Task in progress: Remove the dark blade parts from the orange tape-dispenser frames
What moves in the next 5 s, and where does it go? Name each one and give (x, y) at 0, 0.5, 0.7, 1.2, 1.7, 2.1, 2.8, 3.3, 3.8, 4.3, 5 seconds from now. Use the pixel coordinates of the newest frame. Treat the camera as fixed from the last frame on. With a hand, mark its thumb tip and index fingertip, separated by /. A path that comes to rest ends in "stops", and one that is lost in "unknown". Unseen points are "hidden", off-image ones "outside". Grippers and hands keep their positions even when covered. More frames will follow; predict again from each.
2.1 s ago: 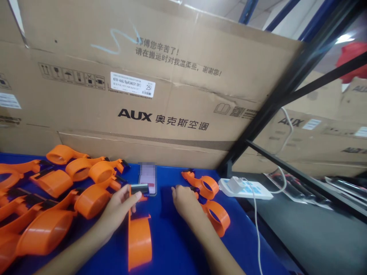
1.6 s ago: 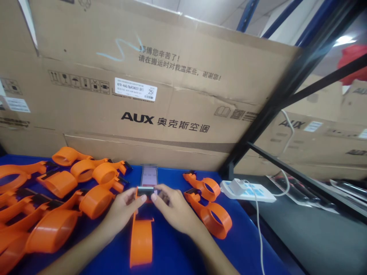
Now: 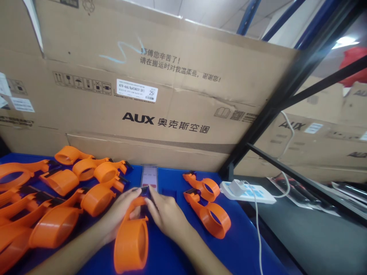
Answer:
orange tape dispenser frame: (131, 235) (137, 235) (134, 237) (131, 232) (131, 231) (131, 231) (133, 234) (133, 235) (138, 240) (128, 229) (132, 242)
translucent blue plastic flap: (170, 194) (170, 194) (170, 194) (170, 194) (170, 194) (170, 194) (171, 207) (180, 208) (191, 214) stops
small blue plastic clip: (146, 192) (148, 196) (148, 196) (170, 184) (171, 182) (167, 180) (163, 181) stops
black plastic blade cover: hidden hidden hidden (138, 191) (138, 191) (138, 190) (142, 193) (142, 193) (148, 197) (159, 205) (155, 204)
left hand: (142, 188)/(140, 198) (145, 192)/(145, 195) (144, 191)/(145, 195) (140, 189)/(139, 193) (141, 189)/(142, 191) (141, 189)/(141, 192) (144, 191)/(145, 193) (144, 193)/(145, 196) (148, 195)/(148, 196) (135, 182)/(138, 187) (148, 197)/(148, 204)
right hand: (148, 201)/(146, 186) (150, 204)/(146, 196) (150, 206)/(146, 200) (173, 181)/(169, 183) (172, 181)/(168, 179) (168, 180)/(166, 173) (175, 209)/(172, 194) (177, 204)/(175, 194) (150, 203)/(145, 196) (164, 206)/(160, 203) (153, 196)/(152, 199)

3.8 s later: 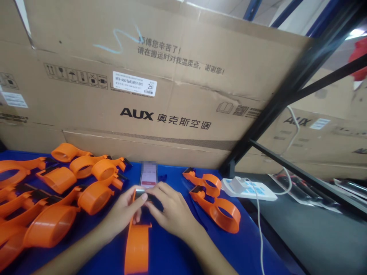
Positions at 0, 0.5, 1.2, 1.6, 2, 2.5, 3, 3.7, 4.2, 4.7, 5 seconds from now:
orange tape dispenser frame: (136, 238) (127, 228) (130, 241) (119, 225) (124, 234) (128, 233) (141, 210) (163, 194) (130, 219) (121, 230) (118, 212)
orange tape dispenser frame: (97, 196) (97, 196) (97, 196) (97, 196) (97, 196) (97, 196) (97, 196) (97, 196) (108, 185) (112, 176) (112, 177)
black plastic blade cover: (147, 196) (158, 203) (154, 203) stops
black plastic blade cover: hidden hidden hidden hidden hidden hidden hidden hidden hidden (134, 158) (141, 153)
shiny metal blade: (141, 189) (135, 182) (145, 192) (165, 184) (149, 213) (148, 212) (150, 212) stops
shiny metal blade: hidden hidden hidden hidden hidden hidden hidden hidden hidden (138, 156) (145, 150)
left hand: (147, 193)/(147, 194) (134, 180)/(137, 185) (147, 195)/(147, 201) (129, 180)/(132, 180) (137, 186)/(138, 186) (137, 184)/(140, 184) (129, 177)/(132, 173) (140, 193)/(139, 171) (112, 188)/(112, 179) (120, 182)/(118, 168) (119, 185)/(119, 167)
right hand: (149, 201)/(144, 194) (163, 203)/(160, 201) (152, 194)/(151, 197) (171, 186)/(169, 191) (158, 212)/(157, 214) (151, 208)/(153, 210) (144, 217)/(140, 189) (170, 177)/(161, 182) (135, 207)/(132, 206) (120, 255)/(118, 215) (122, 232)/(119, 200)

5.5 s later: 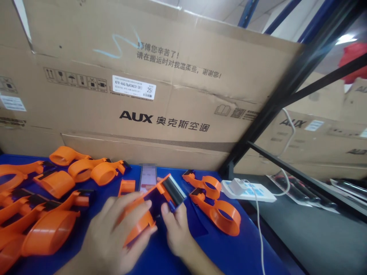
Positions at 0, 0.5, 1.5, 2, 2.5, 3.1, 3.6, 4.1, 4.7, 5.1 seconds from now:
orange tape dispenser frame: (142, 212) (186, 198) (142, 242) (139, 238) (140, 239) (140, 239) (137, 240) (138, 243) (139, 247) (138, 249)
translucent blue plastic flap: (157, 200) (154, 206) (148, 216) (144, 213) (144, 213) (144, 213) (147, 205) (161, 211) (189, 210) (186, 215)
black plastic blade cover: (173, 192) (198, 170) (147, 196) (144, 193) (143, 193) (142, 192) (140, 190) (142, 192) (143, 193) (144, 194)
shiny metal blade: (177, 186) (166, 188) (147, 190) (144, 187) (143, 188) (141, 187) hidden hidden (143, 188) (144, 189)
left hand: (144, 226)/(148, 201) (151, 217)/(149, 190) (145, 198)/(147, 196) (142, 194)/(143, 195) (142, 193)/(146, 190) (141, 192)/(144, 190) (137, 191)/(145, 199) unknown
right hand: (161, 199)/(157, 187) (189, 171)/(180, 172) (146, 205)/(143, 205) (148, 202)/(154, 218) (155, 208)/(156, 218) (154, 208)/(156, 218) (153, 205)/(158, 215) (167, 196)/(173, 204) (194, 194)/(193, 197) (188, 195)/(188, 198)

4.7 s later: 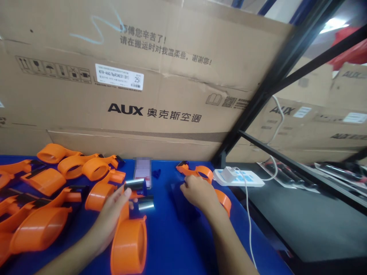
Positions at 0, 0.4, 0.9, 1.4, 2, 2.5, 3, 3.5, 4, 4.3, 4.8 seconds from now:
orange tape dispenser frame: (128, 235) (128, 237) (129, 236) (130, 236) (127, 236) (125, 238) (121, 238) (130, 236) (127, 238) (117, 240) (121, 240)
translucent blue plastic flap: (181, 199) (179, 203) (174, 202) (177, 201) (181, 199) (181, 199) (181, 199) (181, 199) (181, 199) hidden hidden
small blue plastic clip: hidden hidden hidden (149, 189) (144, 190) (141, 191) (135, 190) (143, 191) (141, 191) (155, 186) (164, 180)
left hand: (131, 187)/(133, 190) (132, 188)/(134, 192) (133, 189)/(135, 193) (135, 189)/(137, 192) (135, 188)/(138, 191) (134, 187)/(135, 194) (132, 186)/(132, 203) (135, 187)/(136, 191) (134, 188)/(135, 193) (130, 186)/(131, 195) (132, 187)/(129, 199)
right hand: (186, 184)/(186, 187) (181, 185)/(181, 188) (171, 212)/(167, 188) (161, 185)/(159, 176) (145, 197)/(142, 180) (143, 199)/(139, 178) (141, 198)/(139, 175) (144, 197)/(140, 178) (143, 199)/(138, 183) (158, 182)/(153, 190) (164, 179)/(164, 186)

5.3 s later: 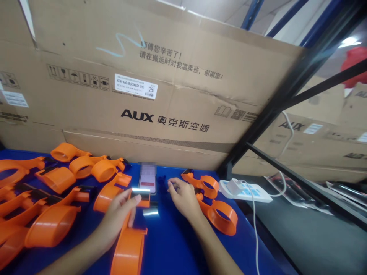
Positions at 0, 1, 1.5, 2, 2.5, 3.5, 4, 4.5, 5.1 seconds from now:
orange tape dispenser frame: (128, 243) (133, 242) (132, 242) (129, 236) (128, 238) (132, 244) (135, 244) (134, 243) (122, 236)
black plastic blade cover: (141, 196) (145, 197) (146, 197) (157, 189) (154, 200) hidden hidden hidden (151, 199)
shiny metal blade: (141, 190) (144, 192) (140, 191) (137, 186) (137, 186) (145, 194) (146, 195) (148, 193) (171, 175)
left hand: (141, 192)/(137, 202) (144, 196)/(142, 202) (144, 196)/(144, 200) (137, 190)/(134, 202) (137, 190)/(131, 201) (146, 199)/(146, 203) (148, 200)/(147, 206) (148, 198)/(146, 204) (133, 184)/(137, 190)
right hand: (169, 182)/(166, 181) (160, 191)/(154, 185) (152, 203)/(146, 192) (164, 193)/(159, 186) (159, 210)/(156, 206) (150, 196)/(150, 193) (150, 195)/(151, 199) (152, 193)/(152, 197) (175, 178)/(175, 181)

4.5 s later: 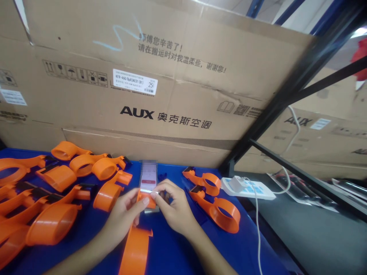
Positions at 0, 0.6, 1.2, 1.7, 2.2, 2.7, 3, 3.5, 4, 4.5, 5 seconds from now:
orange tape dispenser frame: (135, 242) (123, 235) (124, 237) (140, 223) (152, 203) (145, 202) (123, 218) (111, 199) (108, 200) (111, 192) (111, 192)
orange tape dispenser frame: (107, 167) (107, 167) (107, 167) (107, 167) (107, 167) (107, 167) (110, 166) (108, 151) (110, 165) (152, 188) (145, 213)
shiny metal blade: (149, 192) (172, 173) (140, 211) (138, 211) (136, 211) (136, 211) (136, 211) (136, 211) hidden hidden hidden
left hand: (149, 196)/(147, 202) (134, 182)/(138, 189) (135, 185)/(137, 195) (129, 179)/(138, 183) (132, 186)/(135, 177) (123, 170)/(127, 159) (111, 165)/(110, 157) (111, 152)/(112, 140) (114, 164)/(118, 148) (159, 196)/(161, 177) (150, 178)/(153, 172)
right hand: (153, 192)/(153, 195) (176, 176)/(177, 180) (143, 212)/(141, 216) (162, 197)/(154, 184) (154, 219)/(151, 181) (150, 193)/(146, 188) (121, 215)/(129, 201) (107, 199)/(117, 186) (111, 194)/(125, 167) (164, 174)/(168, 161) (154, 185)/(156, 170)

